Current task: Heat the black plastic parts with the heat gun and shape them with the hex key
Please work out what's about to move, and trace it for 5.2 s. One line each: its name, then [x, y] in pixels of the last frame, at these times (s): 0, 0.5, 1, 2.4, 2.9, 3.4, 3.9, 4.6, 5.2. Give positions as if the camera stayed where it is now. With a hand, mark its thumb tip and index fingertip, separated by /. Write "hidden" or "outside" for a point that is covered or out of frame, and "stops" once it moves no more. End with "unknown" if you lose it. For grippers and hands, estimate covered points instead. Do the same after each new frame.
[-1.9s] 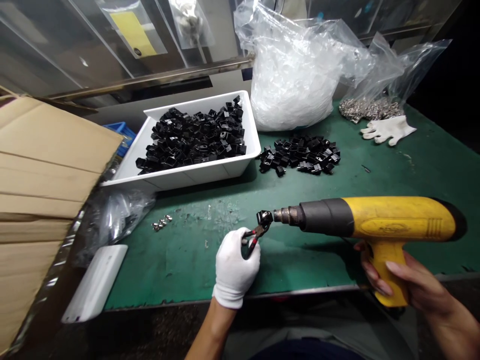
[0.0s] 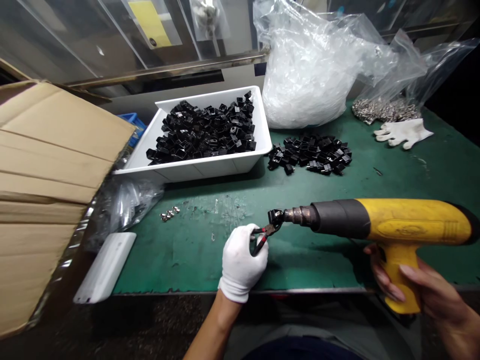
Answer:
red and black pliers: [263, 234] [263, 235] [263, 235] [264, 236] [265, 236] [265, 237] [254, 241] [253, 253] [252, 252]
black plastic part: [276, 217] [277, 218] [277, 218] [278, 219] [279, 219] [279, 219] [268, 220] [270, 239] [271, 239]
left hand: [260, 240]/[259, 232] [260, 240]/[260, 231] [260, 241]/[260, 231] [262, 242]/[261, 232] [261, 242]/[261, 232] [261, 242]/[261, 232] [259, 243]/[261, 236] [270, 259]/[267, 263] [267, 258]/[266, 265]

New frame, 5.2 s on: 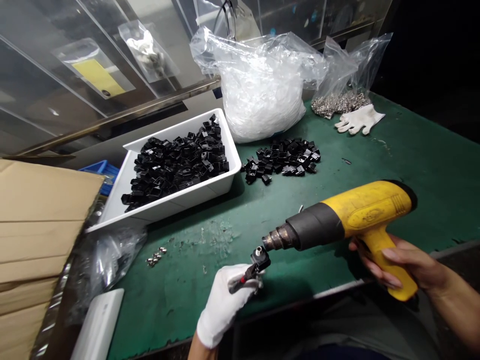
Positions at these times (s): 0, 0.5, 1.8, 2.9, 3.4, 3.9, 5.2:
yellow heat gun: [358, 212] [358, 212] [358, 211] outside [462, 155] [473, 169] [473, 169]
red and black pliers: [244, 278] [243, 277] [245, 277] hidden hidden [248, 278] [274, 332]
black plastic part: [260, 258] [261, 257] [262, 256] hidden hidden [250, 250] [283, 297]
metal hex key: [301, 208] [301, 208] [301, 208] [301, 208] [301, 208] [301, 208] [257, 282]
right hand: [383, 252]/[352, 246] [384, 252]/[353, 246] [383, 253]/[354, 246] outside [465, 179]/outside [368, 226]/[361, 211] [282, 293]/[279, 302]

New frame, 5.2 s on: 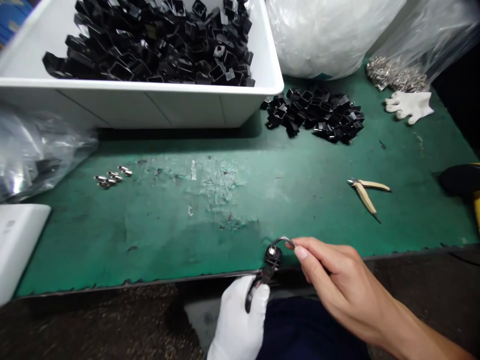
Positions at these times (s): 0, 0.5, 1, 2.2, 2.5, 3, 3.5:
red and black pliers: [257, 286] [257, 285] [258, 283] [265, 281] [268, 281] [263, 281] [260, 281]
metal hex key: [288, 241] [289, 242] [289, 244] [290, 250] [293, 251] [299, 250] [304, 248]
left hand: [260, 287]/[261, 280] [261, 285]/[262, 280] [262, 283]/[264, 283] [267, 283]/[272, 285] [269, 283]/[273, 284] [269, 283]/[270, 290] [265, 283]/[259, 300]
right hand: [299, 257]/[291, 266] [300, 253]/[303, 273] [298, 259]/[307, 281] [301, 266]/[291, 265] [304, 267]/[291, 266] [310, 265]/[303, 272] [311, 258]/[303, 268]

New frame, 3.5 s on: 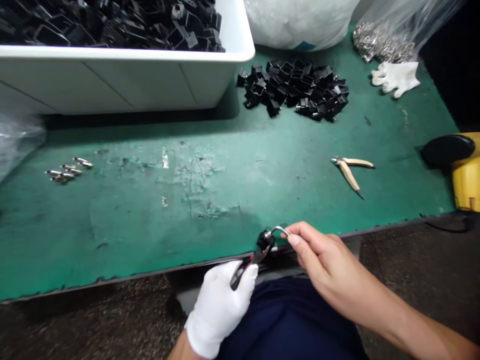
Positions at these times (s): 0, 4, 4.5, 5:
red and black pliers: [246, 266] [6, 55] [241, 123] [250, 118]
metal hex key: [283, 230] hidden [291, 185] [297, 184]
left hand: [250, 268]/[246, 284] outside/[89, 71] [243, 135]/[225, 125] [252, 127]/[235, 117]

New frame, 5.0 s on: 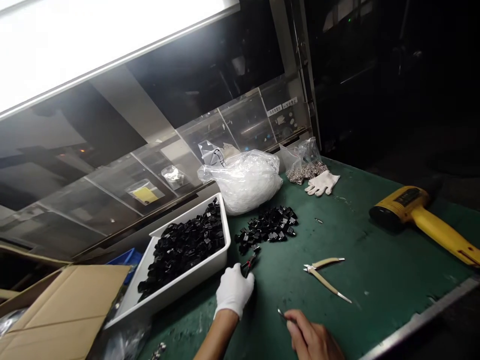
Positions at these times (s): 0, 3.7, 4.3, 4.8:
yellow heat gun: [409, 206] [386, 278] [380, 301] [379, 299]
red and black pliers: [248, 265] [233, 353] [231, 358] [234, 358]
metal hex key: [283, 314] [310, 316] hidden hidden
left hand: [249, 273]/[241, 268] [236, 352]/[235, 344] stops
right hand: [290, 324]/[283, 322] [352, 344]/[337, 334] [355, 356]/outside [353, 357]/outside

